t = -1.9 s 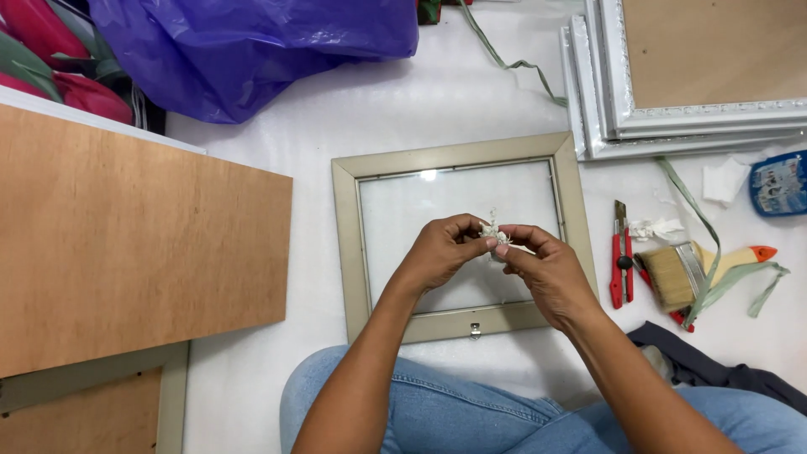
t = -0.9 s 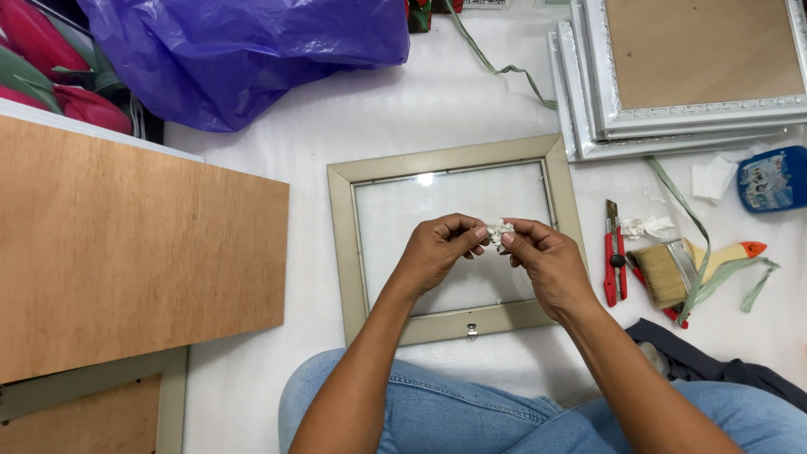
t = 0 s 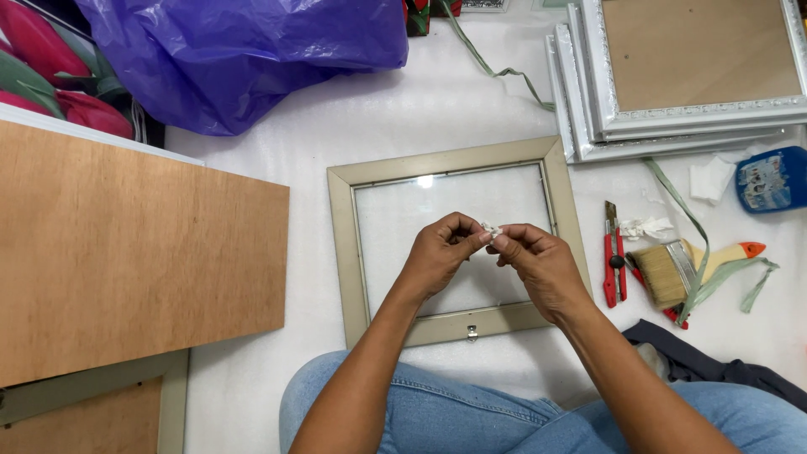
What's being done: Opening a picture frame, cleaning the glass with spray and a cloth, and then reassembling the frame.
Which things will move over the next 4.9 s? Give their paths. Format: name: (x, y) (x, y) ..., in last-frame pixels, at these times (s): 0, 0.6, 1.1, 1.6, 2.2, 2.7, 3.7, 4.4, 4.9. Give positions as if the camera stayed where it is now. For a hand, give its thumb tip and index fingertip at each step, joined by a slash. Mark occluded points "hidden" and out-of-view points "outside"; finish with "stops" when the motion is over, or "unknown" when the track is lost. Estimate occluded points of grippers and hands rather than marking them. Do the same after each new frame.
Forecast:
small crumpled white tissue wad: (492, 235) (472, 263) (373, 193) (359, 194) (361, 195) (362, 196) (379, 283) (385, 299) (380, 210)
left hand: (491, 237)/(486, 237) (418, 223)/(405, 205) (352, 225)/(338, 213) (340, 223)/(336, 213) stops
right hand: (499, 234)/(495, 235) (474, 268)/(473, 258) (380, 194)/(376, 192) (364, 191)/(358, 189) (378, 228)/(375, 226) (368, 203)/(370, 202) (392, 281)/(385, 274) (396, 293)/(396, 294) (391, 211)/(392, 213)

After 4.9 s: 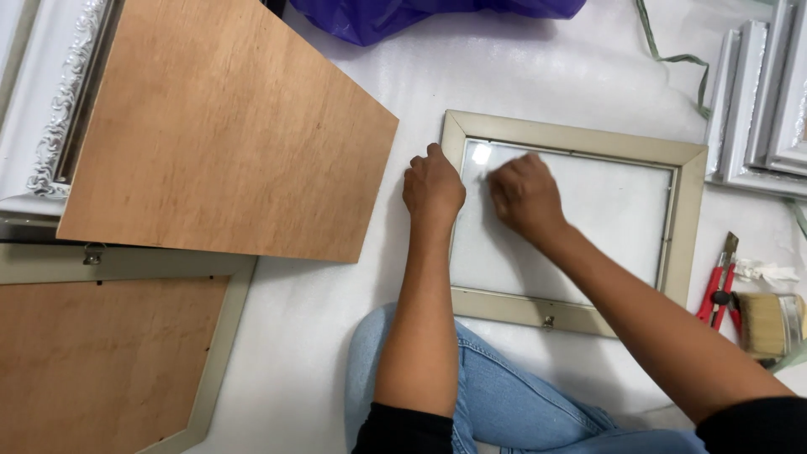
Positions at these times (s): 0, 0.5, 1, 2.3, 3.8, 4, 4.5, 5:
small crumpled white tissue wad: (484, 178) (507, 149) (502, 270) (518, 291) (563, 300) (582, 192) (583, 286) (594, 297)
left hand: (442, 179)/(436, 161) (444, 181)/(436, 162) (444, 180)/(437, 162) (443, 182)/(437, 165) (444, 186)/(438, 166) (445, 186)/(438, 166) (448, 186)/(438, 162) (586, 297)/(596, 282)
right hand: (495, 183)/(496, 186) (516, 158)/(518, 163) (511, 269)/(511, 270) (535, 294)/(525, 290) (582, 298)/(576, 296) (598, 200)/(597, 198) (604, 298)/(596, 285) (681, 264)/(683, 245)

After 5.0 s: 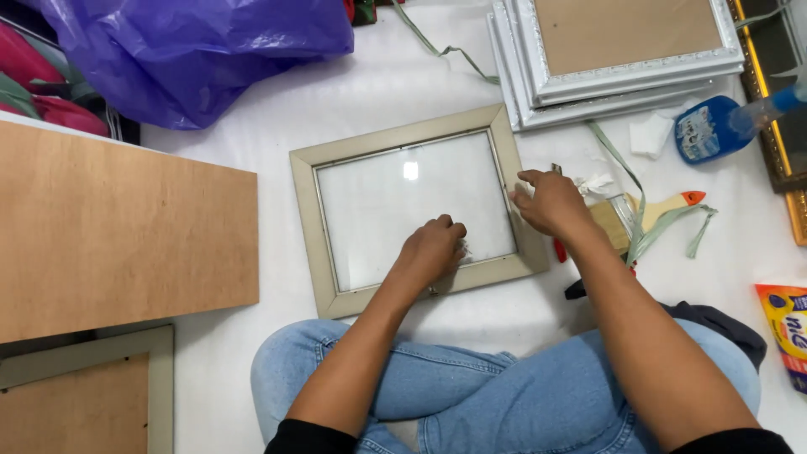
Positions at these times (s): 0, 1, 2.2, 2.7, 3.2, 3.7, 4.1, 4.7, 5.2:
small crumpled white tissue wad: (463, 250) (473, 172) (497, 215) (493, 194) (488, 152) (495, 193) (502, 229) (483, 172) (488, 152)
left hand: (455, 252)/(460, 237) (465, 173)/(461, 177) (491, 215)/(487, 217) (487, 190)/(489, 191) (487, 151)/(476, 151) (482, 201)/(483, 204) (496, 228)/(494, 228) (478, 170)/(479, 176) (485, 151)/(480, 153)
right hand: (516, 194)/(520, 179) (518, 206)/(532, 199) (522, 205)/(528, 203) stops

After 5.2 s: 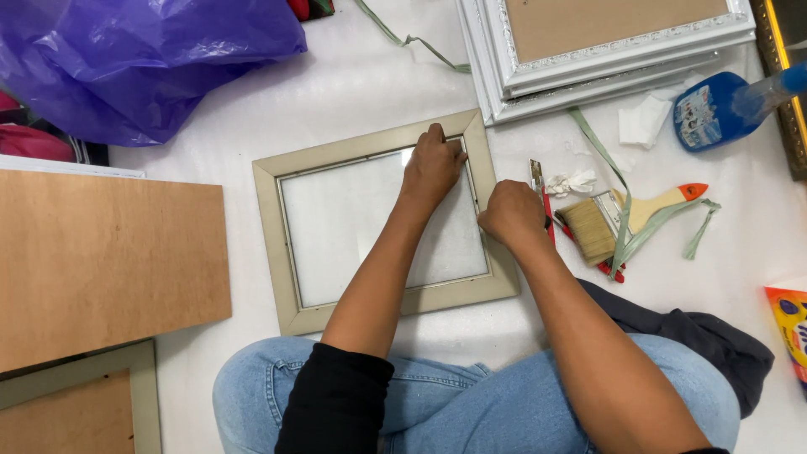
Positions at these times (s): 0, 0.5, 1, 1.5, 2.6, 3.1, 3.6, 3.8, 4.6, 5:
small crumpled white tissue wad: (463, 155) (461, 162) (479, 275) (445, 151) hidden hidden (439, 225) (438, 279) (421, 229) (412, 203)
left hand: (459, 154)/(455, 156) (460, 165)/(457, 172) (471, 274)/(466, 278) (438, 147)/(435, 155) (438, 212)/(434, 216) (428, 204)/(426, 206) (432, 225)/(430, 225) (433, 276)/(431, 276) (425, 259)/(425, 261) (404, 199)/(404, 200)

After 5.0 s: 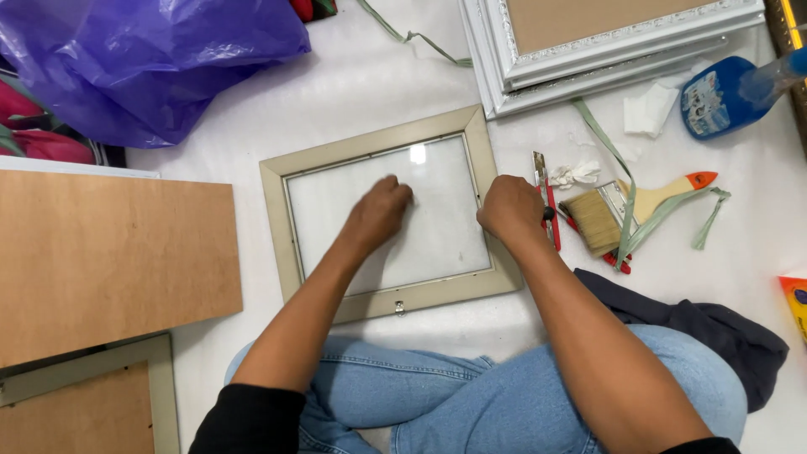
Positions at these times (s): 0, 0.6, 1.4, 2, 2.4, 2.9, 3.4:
small crumpled white tissue wad: (412, 202) (424, 277) (396, 207) (375, 156) (401, 271) (401, 226) (451, 216)
left hand: (405, 198)/(405, 199) (416, 271)/(416, 272) (403, 248)/(400, 248) (367, 158)/(365, 161) (394, 269)/(394, 267) (394, 225)/(392, 222) (372, 219)/(370, 222)
right hand: (498, 206)/(502, 205) (500, 205)/(502, 205) (499, 204)/(502, 203) (496, 204)/(499, 203) (498, 203)/(504, 200) (417, 238)/(411, 212) (461, 222)/(459, 212)

